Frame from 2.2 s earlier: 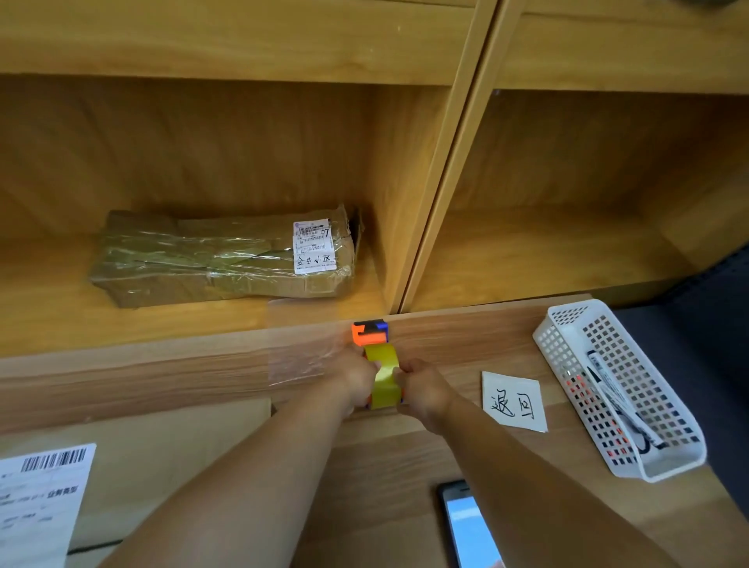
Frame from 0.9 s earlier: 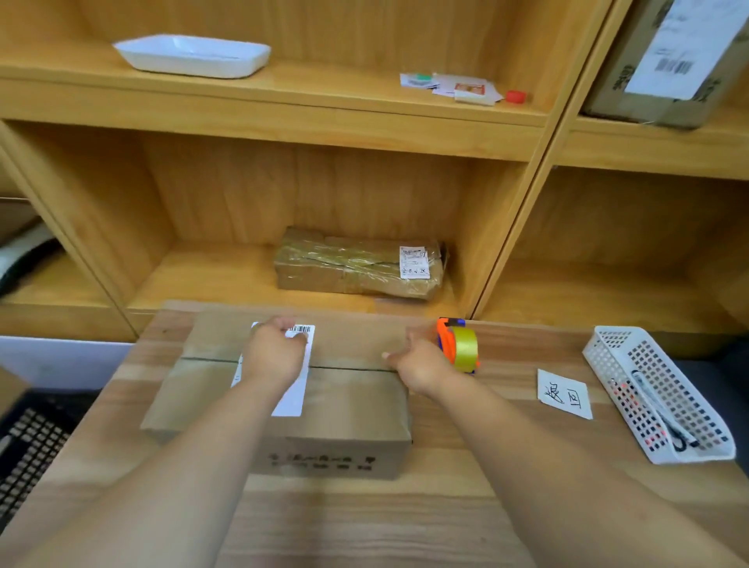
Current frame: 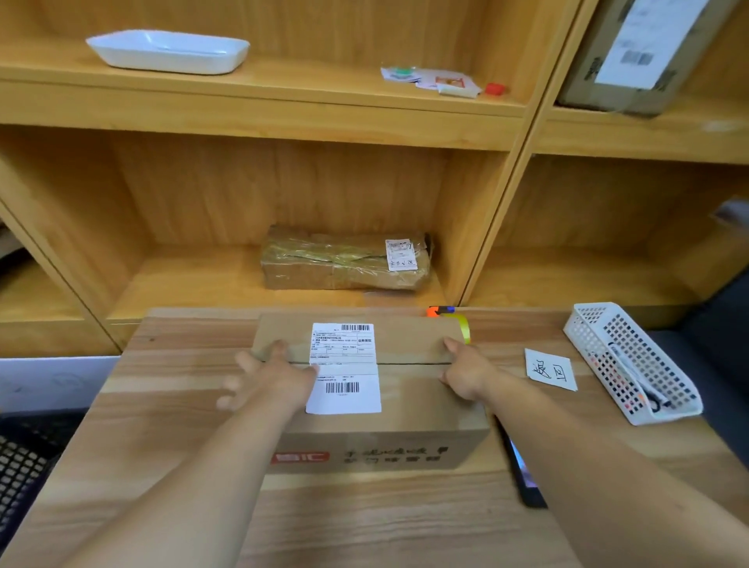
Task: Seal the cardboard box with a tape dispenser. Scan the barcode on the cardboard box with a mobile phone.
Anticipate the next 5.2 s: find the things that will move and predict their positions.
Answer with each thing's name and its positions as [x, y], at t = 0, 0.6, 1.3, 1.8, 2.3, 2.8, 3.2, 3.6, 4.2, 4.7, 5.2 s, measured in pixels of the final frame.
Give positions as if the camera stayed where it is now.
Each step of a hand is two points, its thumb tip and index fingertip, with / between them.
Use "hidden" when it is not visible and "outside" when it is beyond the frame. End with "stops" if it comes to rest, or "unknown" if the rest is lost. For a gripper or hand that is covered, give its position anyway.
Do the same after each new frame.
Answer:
black mobile phone: [524, 465] [524, 465] [513, 458] [518, 450] [542, 381] [455, 330] [392, 343] [417, 363] [416, 384] [421, 387] [429, 385]
left hand: [317, 363]/[283, 341] [484, 343]/[471, 314] unknown
right hand: [446, 374]/[446, 340] [531, 383]/[553, 362] [514, 460]/[543, 439] [518, 470]/[546, 444] [536, 405]/[569, 371] [454, 361]/[482, 318] [390, 378]/[404, 325] [418, 407]/[429, 366] [417, 432]/[429, 386] [421, 438]/[433, 389] [429, 433]/[445, 389]

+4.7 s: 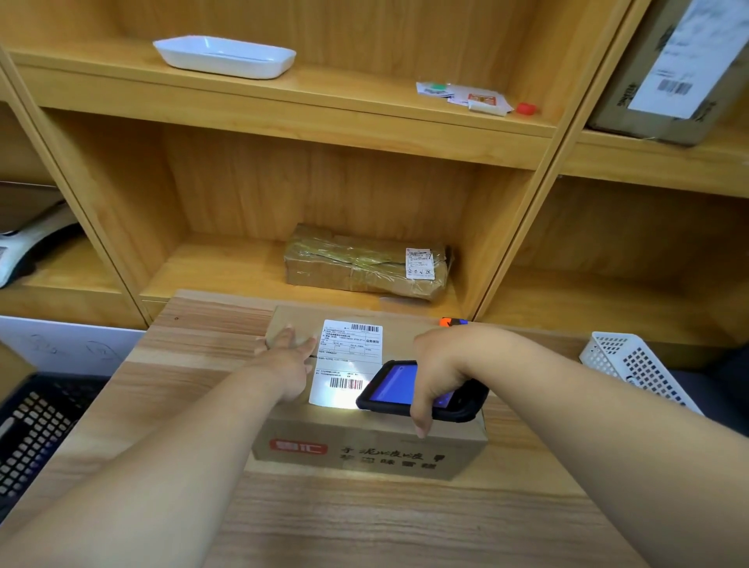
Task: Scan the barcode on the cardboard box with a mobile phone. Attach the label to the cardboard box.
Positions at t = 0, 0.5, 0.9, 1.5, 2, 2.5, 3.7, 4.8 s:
black mobile phone: [421, 390] [429, 389] [427, 385] [425, 381] [464, 335] [567, 403] [547, 495] [546, 498]
left hand: [302, 362]/[312, 331] [299, 363]/[304, 331] [297, 365]/[305, 332] [304, 362]/[306, 333] [400, 316]/[409, 312] [537, 377]/[553, 371] [536, 444]/[543, 458] [536, 398]/[545, 383]
right hand: [412, 435]/[430, 390] [420, 431]/[441, 391] [415, 424]/[442, 396] [405, 418]/[434, 390] [439, 352]/[483, 325] [538, 410]/[591, 394] [534, 463]/[571, 470] [564, 402]/[579, 411]

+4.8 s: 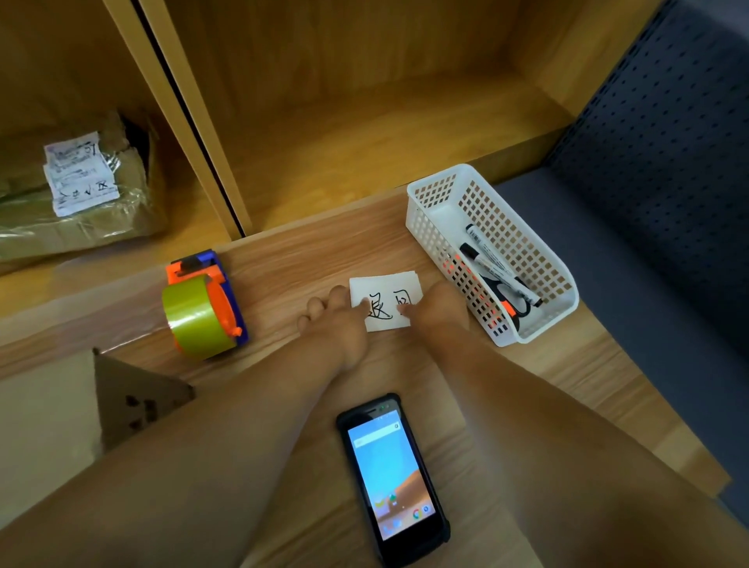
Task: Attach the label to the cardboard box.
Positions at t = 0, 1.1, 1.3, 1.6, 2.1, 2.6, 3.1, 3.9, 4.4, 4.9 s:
white label with handwritten characters: [386, 301] [264, 215] [39, 263] outside hidden hidden hidden outside outside outside
left hand: [355, 330]/[368, 293] [187, 274]/[189, 276] outside unknown
right hand: [399, 307]/[420, 307] [296, 220]/[333, 228] [121, 259]/[198, 229] outside unknown

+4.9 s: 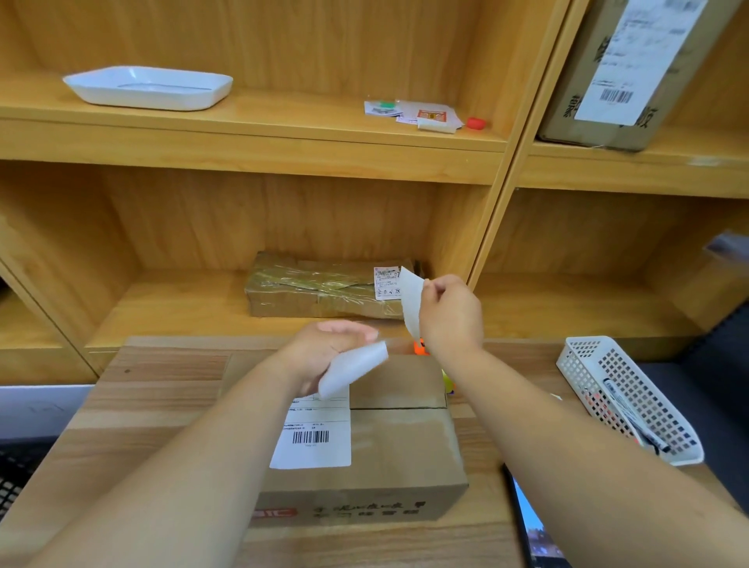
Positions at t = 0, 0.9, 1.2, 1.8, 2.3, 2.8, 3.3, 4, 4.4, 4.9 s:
white label with handwritten characters: [412, 300] [375, 302] [387, 307] [402, 309] [399, 323] [405, 355] [404, 363] stops
white label backing paper: [352, 367] [353, 338] [338, 333] [353, 345] [362, 356] [372, 378] [378, 382] [379, 383] [381, 386] [375, 393]
left hand: [375, 335]/[377, 335] [360, 313]/[362, 322] [368, 313]/[366, 321] [367, 321]/[366, 327] [375, 337]/[370, 338] [379, 364]/[371, 362] [379, 370]/[368, 368] [375, 375]/[367, 374] [368, 377]/[365, 378] [381, 374]/[370, 358]
right hand: [435, 278]/[427, 289] [395, 293]/[402, 291] [412, 311]/[412, 316] [431, 310]/[432, 312] [424, 325]/[426, 327] [427, 358]/[432, 358] [421, 363]/[435, 367] [423, 366]/[439, 367] [427, 369]/[441, 368] [423, 365]/[424, 346]

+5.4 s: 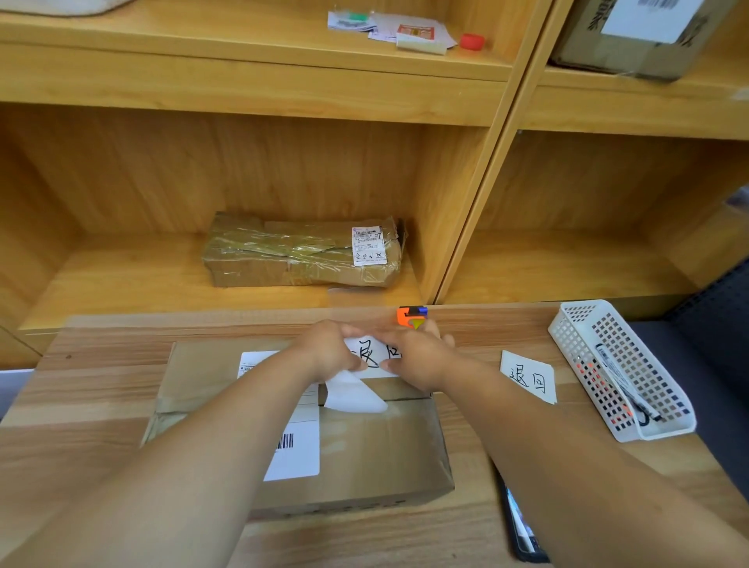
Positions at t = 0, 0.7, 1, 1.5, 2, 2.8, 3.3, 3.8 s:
white label with handwritten characters: [377, 355] [383, 362] [383, 362] [381, 360] [387, 370] stops
white label backing paper: [352, 395] [338, 395] [336, 401] [340, 389] [392, 353] outside outside outside
left hand: [368, 363]/[363, 329] [357, 369]/[349, 340] [363, 380]/[347, 336] [365, 357]/[343, 317] [382, 278]/[374, 312] outside outside outside
right hand: [380, 356]/[366, 328] [389, 366]/[404, 338] [395, 378]/[399, 343] [402, 356]/[408, 327] [399, 351]/[395, 332] outside outside outside

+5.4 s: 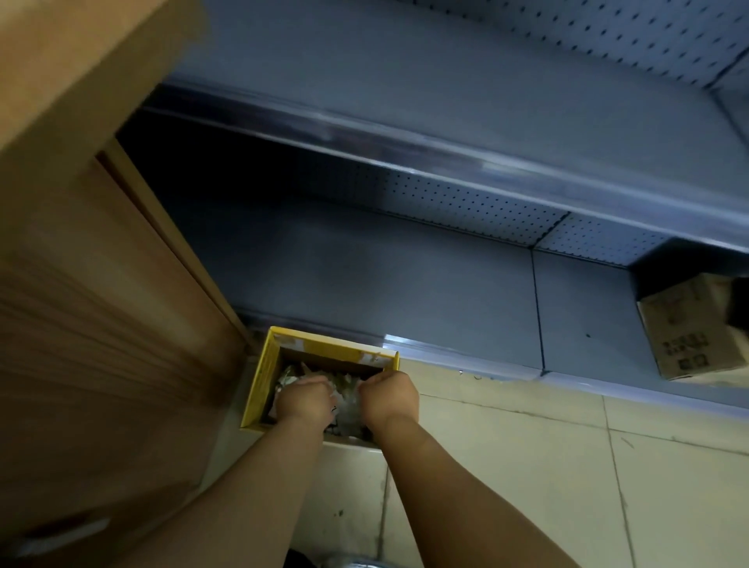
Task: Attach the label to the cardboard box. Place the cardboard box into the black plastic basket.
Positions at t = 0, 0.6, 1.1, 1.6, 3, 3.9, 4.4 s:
left hand: [328, 390]/[331, 381] [194, 191]/[191, 193] unknown
right hand: [368, 379]/[365, 388] [285, 166]/[288, 202] unknown

